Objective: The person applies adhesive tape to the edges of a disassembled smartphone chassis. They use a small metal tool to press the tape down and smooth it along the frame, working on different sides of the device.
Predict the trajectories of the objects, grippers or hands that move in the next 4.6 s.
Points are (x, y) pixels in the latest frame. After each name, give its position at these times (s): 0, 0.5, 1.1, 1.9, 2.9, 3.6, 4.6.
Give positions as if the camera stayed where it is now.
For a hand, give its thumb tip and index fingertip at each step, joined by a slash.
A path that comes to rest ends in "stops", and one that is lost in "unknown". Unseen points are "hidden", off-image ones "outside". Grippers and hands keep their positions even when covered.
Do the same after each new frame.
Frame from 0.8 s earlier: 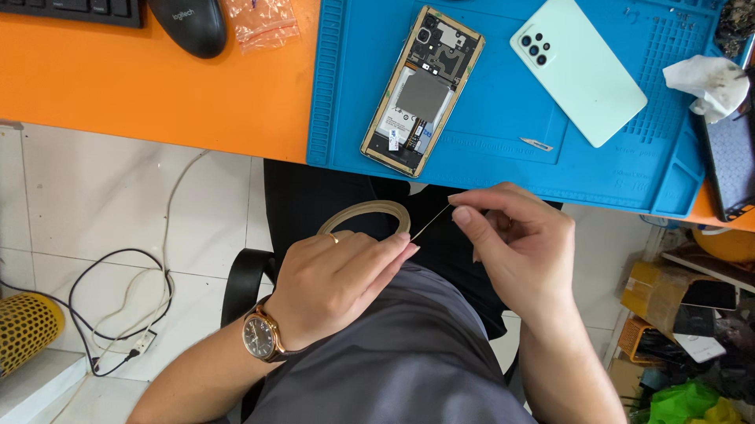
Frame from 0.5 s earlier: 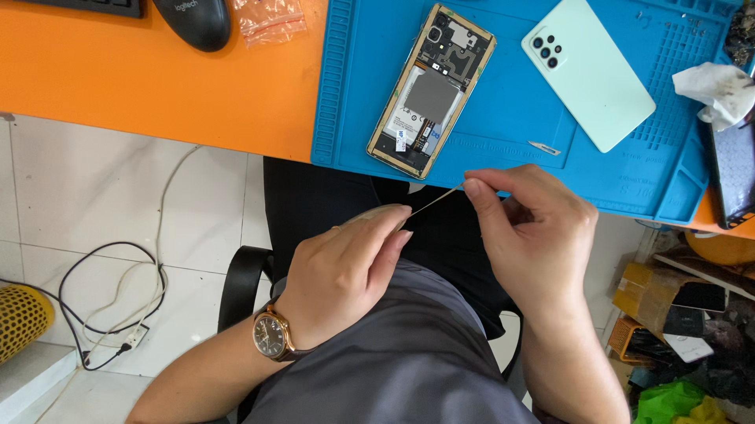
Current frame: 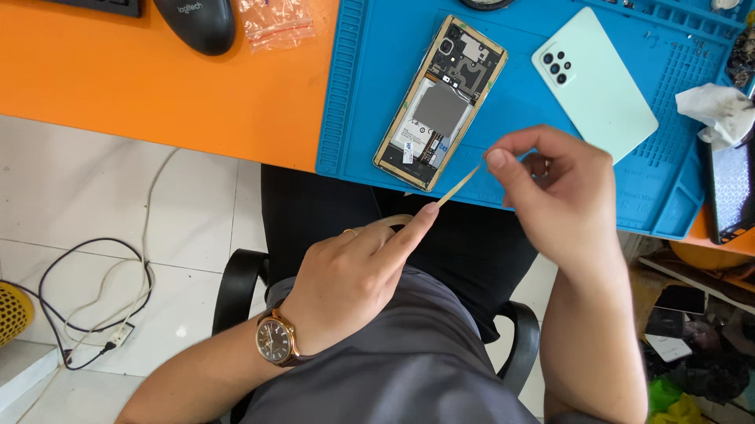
roll of thin tan adhesive tape: (377, 239) (356, 223) (354, 218) (352, 219) (348, 218) (352, 216) (342, 216)
left hand: (395, 240)/(432, 210) (380, 228)/(414, 177) (381, 220)/(411, 169) (381, 221)/(409, 169) (372, 215)/(409, 167) (378, 211)/(410, 165) (394, 204)/(396, 160)
right hand: (491, 149)/(493, 156) (478, 57)/(483, 59) (471, 49)/(479, 46) (478, 53)/(482, 52) (473, 44)/(504, 32) (508, 85)/(474, 54) (443, 178)/(401, 167)

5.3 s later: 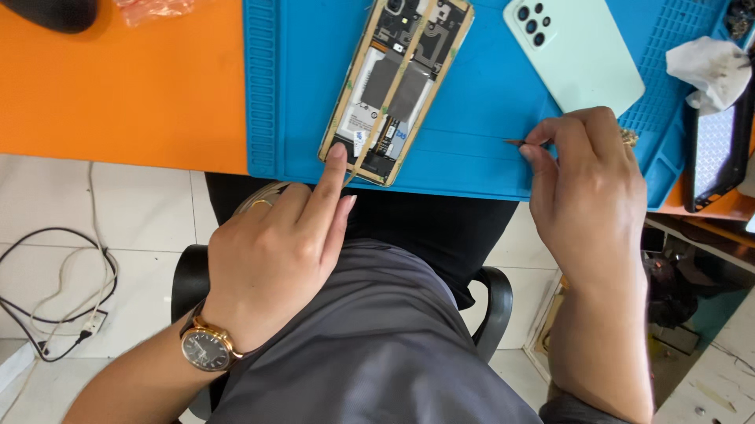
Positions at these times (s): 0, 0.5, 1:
small metal scalpel blade: (521, 143) (398, 183) hidden
left hand: (352, 200)/(345, 149) (310, 204)/(352, 174) (328, 203)/(350, 173)
right hand: (534, 139)/(538, 142) (416, 178)/(396, 181) (371, 179)/(378, 186)

